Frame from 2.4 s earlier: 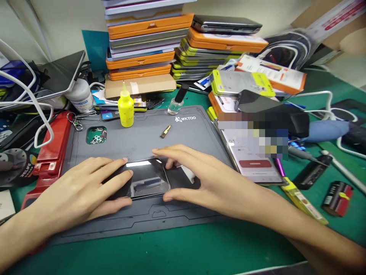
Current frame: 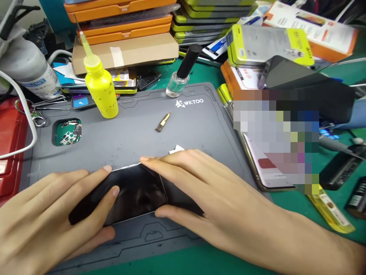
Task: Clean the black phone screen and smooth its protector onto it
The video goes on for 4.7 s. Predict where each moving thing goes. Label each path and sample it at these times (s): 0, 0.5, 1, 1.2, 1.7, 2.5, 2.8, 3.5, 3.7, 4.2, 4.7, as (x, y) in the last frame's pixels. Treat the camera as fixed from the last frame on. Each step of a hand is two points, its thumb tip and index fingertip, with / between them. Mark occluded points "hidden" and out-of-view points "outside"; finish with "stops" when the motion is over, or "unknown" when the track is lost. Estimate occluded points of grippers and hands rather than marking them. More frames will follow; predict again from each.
right hand: (159, 201)/(144, 164) (162, 203)/(145, 165) (159, 203)/(146, 169) (161, 203)/(151, 183) (170, 204)/(153, 193) (165, 210)/(149, 189) (165, 212)/(150, 189) (167, 200)/(149, 173) (167, 202)/(148, 171) (164, 210)/(146, 183) (158, 202)/(142, 178)

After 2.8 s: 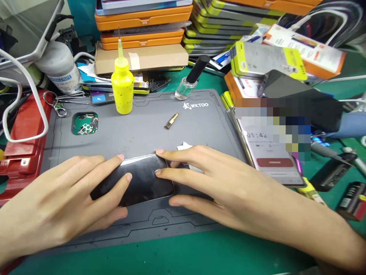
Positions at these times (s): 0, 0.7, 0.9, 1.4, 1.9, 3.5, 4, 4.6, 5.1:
right hand: (174, 196)/(159, 176) (176, 186)/(160, 162) (175, 187)/(159, 159) (172, 194)/(157, 170) (167, 187)/(152, 166) (162, 196)/(149, 164) (165, 195)/(148, 159) (184, 185)/(165, 177) (183, 187)/(161, 171)

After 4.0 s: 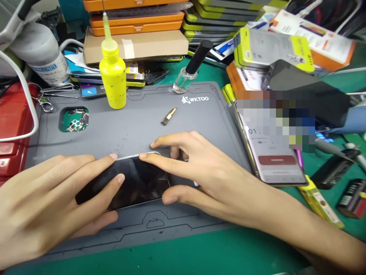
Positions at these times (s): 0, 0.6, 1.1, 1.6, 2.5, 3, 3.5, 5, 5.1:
white cleaning cloth: (186, 158) (186, 158) (186, 158) (186, 158) (186, 158) (188, 166) (138, 171) (155, 200) (154, 202)
right hand: (159, 198)/(142, 158) (180, 187)/(160, 178) (180, 190)/(156, 171) (183, 191)/(158, 170) (198, 148)/(180, 136) (197, 169)/(184, 166) (159, 176)/(141, 171) (175, 206)/(150, 205) (177, 205)/(150, 208)

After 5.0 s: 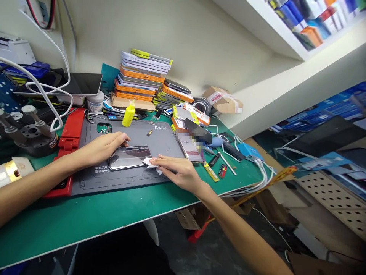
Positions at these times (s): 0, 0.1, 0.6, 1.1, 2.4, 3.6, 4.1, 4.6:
white cleaning cloth: (151, 163) (151, 164) (148, 165) (143, 165) (134, 163) (131, 167) (131, 164) (134, 162)
left hand: (128, 134)/(129, 143) (129, 134)/(129, 143) (128, 135)/(130, 144) (126, 131)/(128, 142) (121, 122)/(126, 134) (120, 124)/(127, 137) stops
right hand: (160, 168)/(149, 164) (161, 168)/(150, 164) (159, 169)/(146, 164) (153, 167)/(142, 164) (141, 178)/(134, 166) (142, 174)/(130, 169) (138, 174)/(129, 165) (141, 171)/(133, 162)

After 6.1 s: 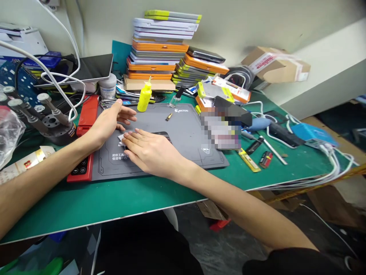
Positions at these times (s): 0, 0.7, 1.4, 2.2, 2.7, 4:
white cleaning cloth: (122, 139) (148, 135) (173, 142) (169, 149) (164, 145) (166, 143)
left hand: (120, 99)/(135, 116) (126, 98)/(134, 117) (135, 109)/(134, 121) (137, 120)/(139, 130) (127, 123)/(136, 126) (118, 102)/(112, 107)
right hand: (125, 151)/(123, 139) (153, 142)/(147, 134) (182, 151)/(170, 145) (176, 162)/(168, 147) (173, 164)/(164, 145) (174, 149)/(161, 146)

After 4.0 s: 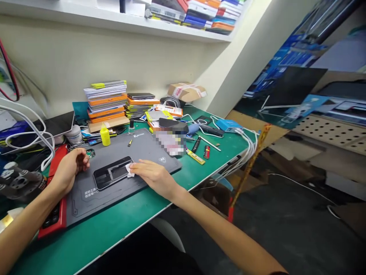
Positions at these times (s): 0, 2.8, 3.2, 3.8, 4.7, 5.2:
white cleaning cloth: (130, 170) (150, 169) (150, 169) (142, 162) (115, 168) (96, 188)

